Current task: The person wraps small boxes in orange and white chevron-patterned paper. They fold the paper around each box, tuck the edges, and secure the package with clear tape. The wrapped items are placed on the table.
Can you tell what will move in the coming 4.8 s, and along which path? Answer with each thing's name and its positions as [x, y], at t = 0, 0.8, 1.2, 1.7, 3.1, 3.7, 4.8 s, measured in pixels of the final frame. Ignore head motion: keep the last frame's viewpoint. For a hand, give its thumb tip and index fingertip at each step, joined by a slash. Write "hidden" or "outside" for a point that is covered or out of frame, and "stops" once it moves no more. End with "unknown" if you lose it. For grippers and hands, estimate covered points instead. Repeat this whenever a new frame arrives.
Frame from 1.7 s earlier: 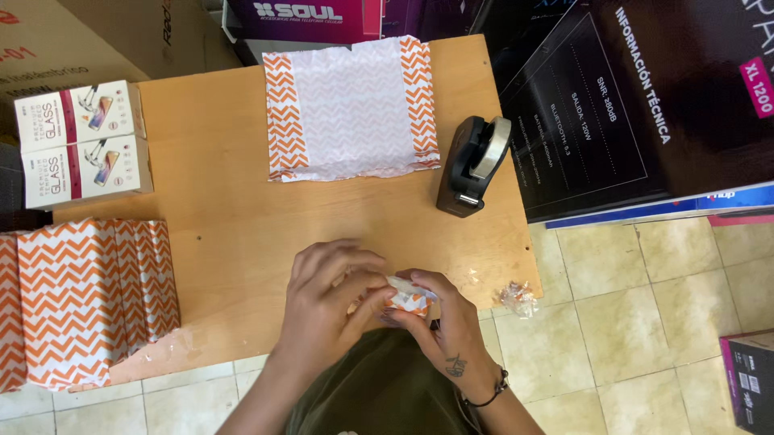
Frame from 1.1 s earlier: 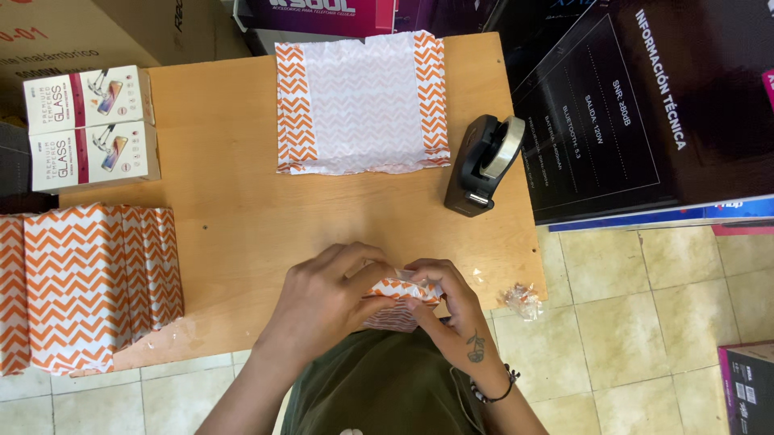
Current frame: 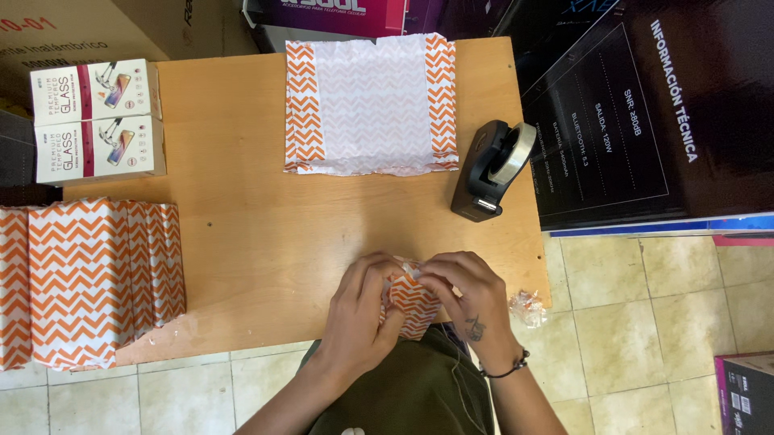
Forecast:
small box wrapped in orange and white chevron paper: [410, 300] [411, 297] [411, 295] [409, 297] [410, 303] [411, 302] [372, 237]
left hand: [389, 307]/[400, 273] [421, 287]/[401, 270] [419, 288]/[401, 271] [412, 288]/[398, 265] [411, 293]/[406, 279] [414, 289]/[407, 289] [413, 295]/[410, 290]

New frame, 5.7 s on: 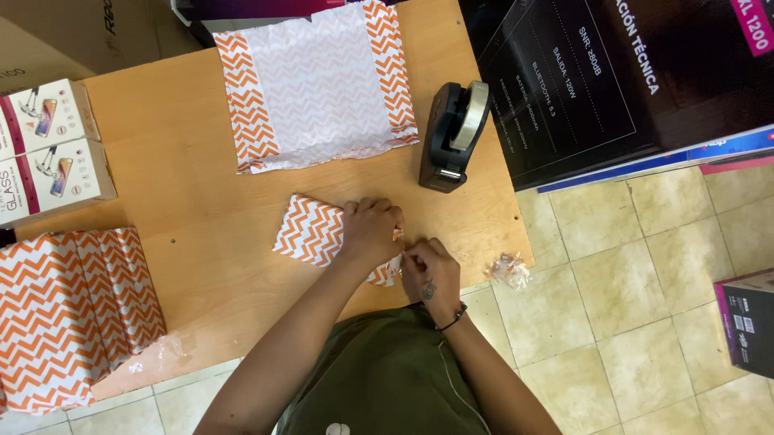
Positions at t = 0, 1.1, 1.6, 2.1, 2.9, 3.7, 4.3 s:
small box wrapped in orange and white chevron paper: [337, 239] [338, 240] [339, 239] [332, 239] [334, 247] [346, 272] [369, 256]
left hand: [401, 243]/[396, 231] [399, 241]/[397, 230] [400, 241]/[396, 229] [402, 244]/[392, 228] [348, 290]/[378, 235] [336, 288]/[324, 261] [324, 256]/[326, 241]
right hand: [404, 255]/[407, 256] [406, 259]/[405, 260] [420, 283]/[420, 286] [511, 272]/[542, 281] [432, 256]/[434, 250] [375, 307]/[380, 283] [344, 327]/[357, 302]

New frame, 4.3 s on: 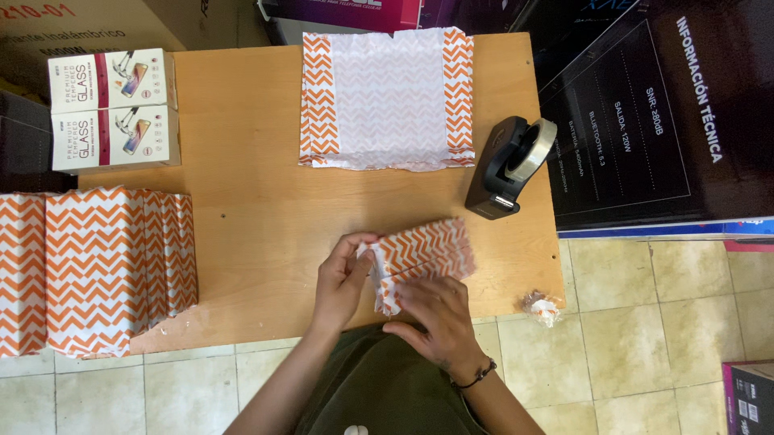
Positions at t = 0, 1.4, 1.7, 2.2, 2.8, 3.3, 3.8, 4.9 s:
small box wrapped in orange and white chevron paper: [417, 261] [407, 258] [407, 258] [405, 263] [407, 271] [377, 276] [376, 265] [383, 266]
left hand: [372, 252]/[377, 239] [401, 278]/[386, 265] [404, 283]/[384, 270] [403, 286]/[382, 271] [406, 311]/[395, 277] [387, 292]/[382, 282] [398, 277]/[380, 273] [395, 281]/[401, 268]
right hand: [382, 324]/[402, 302] [403, 267]/[405, 266] [407, 272]/[406, 270] [539, 304]/[549, 307] [475, 286]/[482, 272] [409, 285]/[407, 270] [419, 279]/[430, 255] [413, 272]/[413, 265]

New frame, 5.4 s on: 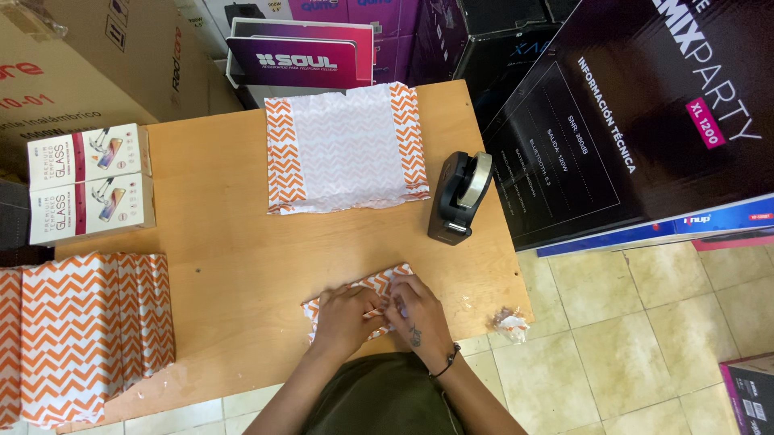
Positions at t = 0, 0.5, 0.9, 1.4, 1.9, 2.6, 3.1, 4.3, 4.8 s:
small box wrapped in orange and white chevron paper: [360, 304] [360, 301] [361, 293] [358, 293] [358, 291] [367, 304] [343, 306] [367, 319] [357, 336]
left hand: [385, 319]/[379, 309] [379, 319]/[373, 302] [378, 316]/[371, 299] [377, 318]/[373, 306] [371, 327]/[361, 320] [367, 319]/[357, 303] [335, 329]/[364, 318] [370, 340]/[356, 336] [348, 358]/[340, 322]
right hand: [391, 302]/[394, 301] [458, 291]/[457, 286] [508, 342]/[509, 337] [406, 313]/[430, 280] [386, 306]/[399, 265] [385, 327]/[418, 286] [390, 318]/[385, 316] [414, 316]/[410, 304] [461, 295]/[453, 294]

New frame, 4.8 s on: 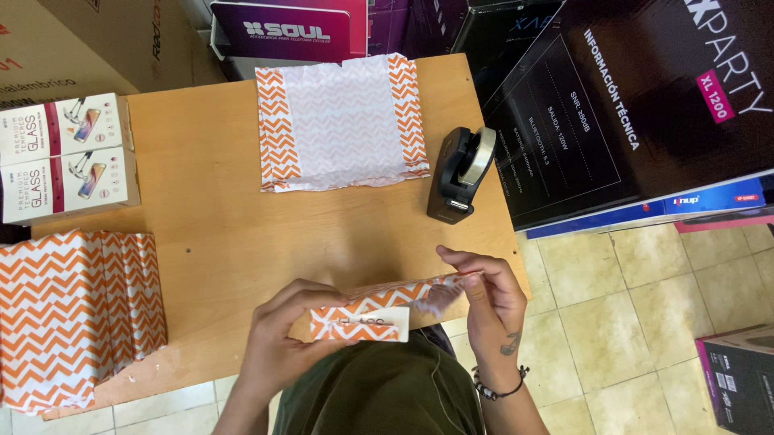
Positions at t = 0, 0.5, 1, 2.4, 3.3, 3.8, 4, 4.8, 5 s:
small box wrapped in orange and white chevron paper: [363, 315] [354, 317] [359, 293] [366, 282] [366, 279] [367, 281] [368, 280] [379, 275] [379, 275]
left hand: [354, 338]/[345, 302] [333, 300]/[329, 258] [396, 232]/[396, 216] [397, 217]/[388, 220] [393, 211]/[388, 219] [397, 205]/[395, 214] [396, 203]/[396, 209] [418, 212]/[414, 204] [435, 245]/[433, 234]
right hand: [469, 272]/[460, 272] [433, 281]/[429, 269] [401, 223]/[393, 224] [412, 233]/[404, 237] [413, 233]/[407, 237] [393, 225]/[408, 217] [389, 220]/[394, 221] [415, 238]/[427, 222] [437, 257]/[436, 254]

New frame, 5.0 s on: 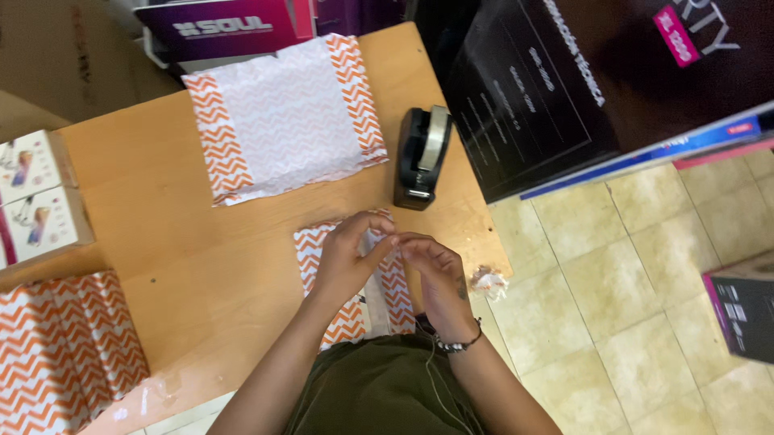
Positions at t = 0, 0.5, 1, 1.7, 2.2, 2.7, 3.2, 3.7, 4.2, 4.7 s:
small box wrapped in orange and white chevron paper: [340, 283] [340, 283] [339, 281] [320, 275] [305, 290] [300, 310] [316, 302] [326, 323] [321, 326] [287, 310]
left hand: [396, 239]/[392, 228] [427, 263]/[424, 254] [352, 252]/[343, 236] [329, 302]/[294, 224] [314, 319]/[311, 285] [308, 340]/[318, 310] [331, 337]/[285, 271] [301, 341]/[279, 302] [309, 343]/[295, 330] [323, 313]/[311, 303]
right hand: [401, 251]/[399, 248] [424, 278]/[423, 274] [470, 299]/[472, 287] [369, 272]/[388, 224] [367, 283]/[352, 249] [373, 249]/[388, 239] [338, 324]/[333, 276] [375, 291]/[367, 247] [367, 288]/[362, 272] [321, 297]/[320, 285]

